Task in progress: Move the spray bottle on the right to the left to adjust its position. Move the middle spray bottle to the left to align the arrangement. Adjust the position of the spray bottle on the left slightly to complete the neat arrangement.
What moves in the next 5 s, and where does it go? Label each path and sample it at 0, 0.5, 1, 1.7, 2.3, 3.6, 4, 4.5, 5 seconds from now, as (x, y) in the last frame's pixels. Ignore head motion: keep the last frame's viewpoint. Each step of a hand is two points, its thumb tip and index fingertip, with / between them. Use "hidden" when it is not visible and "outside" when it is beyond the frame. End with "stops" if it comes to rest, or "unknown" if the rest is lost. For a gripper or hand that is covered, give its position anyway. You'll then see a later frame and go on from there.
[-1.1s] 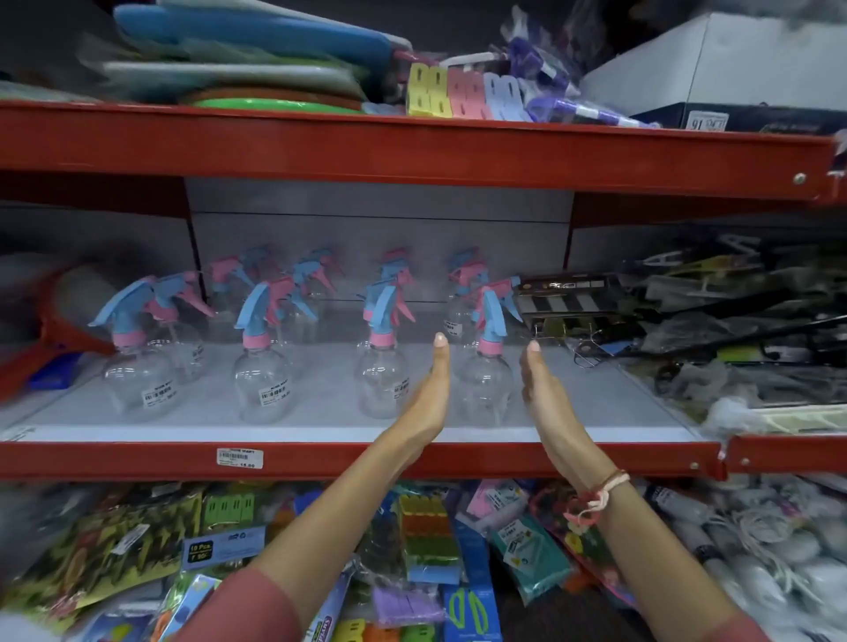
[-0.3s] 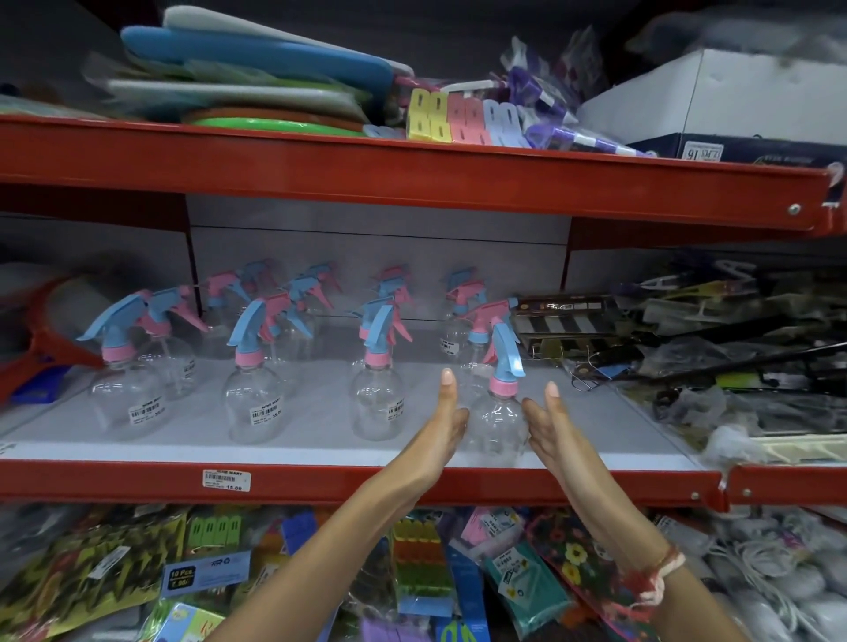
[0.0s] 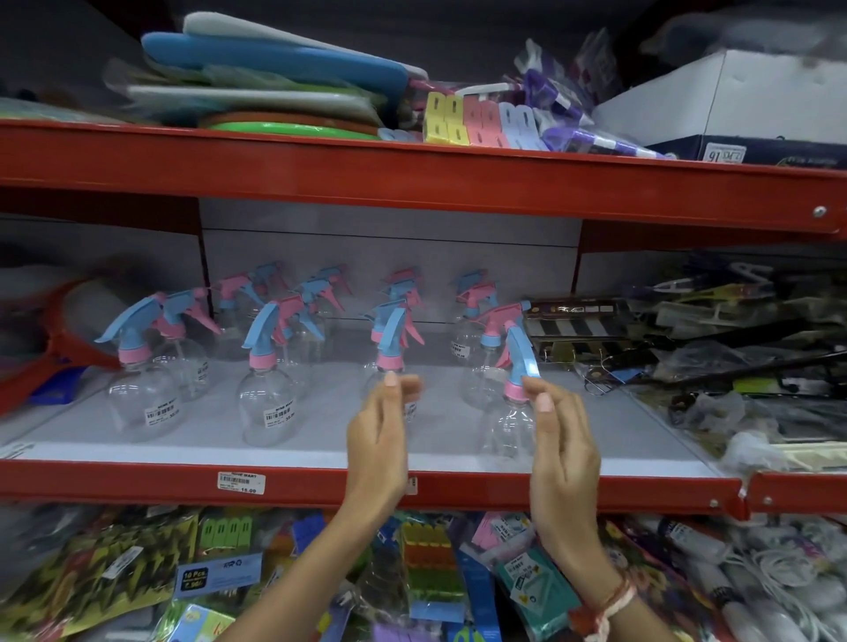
clear spray bottle, blue and pink trigger: (389, 375) (388, 385) (383, 404) stops
clear spray bottle, blue and pink trigger: (266, 387) (266, 387) (266, 387) (266, 387) (256, 397) (241, 405) stops
clear spray bottle, blue and pink trigger: (142, 381) (142, 381) (142, 381) (142, 381) (142, 381) (122, 392) (120, 399) (107, 401) (107, 399)
left hand: (389, 376)/(423, 381) (341, 343)/(359, 373) (324, 375)/(355, 400) (183, 361)/(227, 361) (154, 368)/(230, 396) outside/(85, 379) outside/(49, 426) outside/(108, 407) (51, 387)/(112, 390)
right hand: (545, 401)/(520, 382) (422, 365)/(414, 375) (427, 386)/(414, 398) (296, 377)/(289, 369) (265, 379)/(277, 386) (101, 368)/(139, 373) (138, 351)/(169, 359) (117, 373)/(148, 382) (237, 369)/(199, 389)

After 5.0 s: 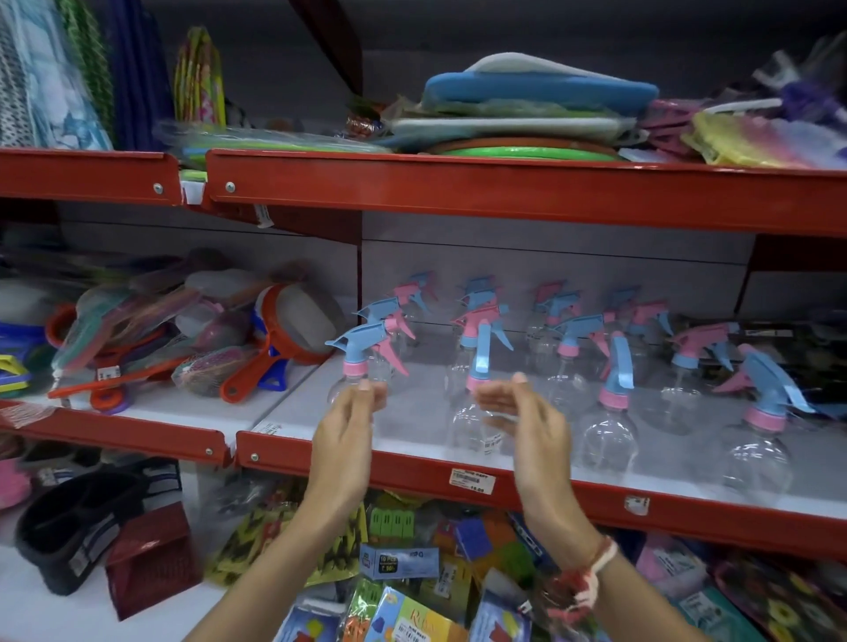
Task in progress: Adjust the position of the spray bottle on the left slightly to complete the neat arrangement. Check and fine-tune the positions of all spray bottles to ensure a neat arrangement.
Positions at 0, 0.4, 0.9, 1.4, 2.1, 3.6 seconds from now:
left hand: (361, 380)/(390, 387) (448, 385)/(446, 408) (436, 367)/(447, 391) (490, 394)/(514, 413) (589, 380)/(562, 401) (770, 397)/(719, 414)
right hand: (516, 377)/(479, 392) (512, 374)/(492, 390) (534, 392)/(510, 409) (662, 394)/(610, 401) (667, 397)/(628, 395) outside/(780, 435)

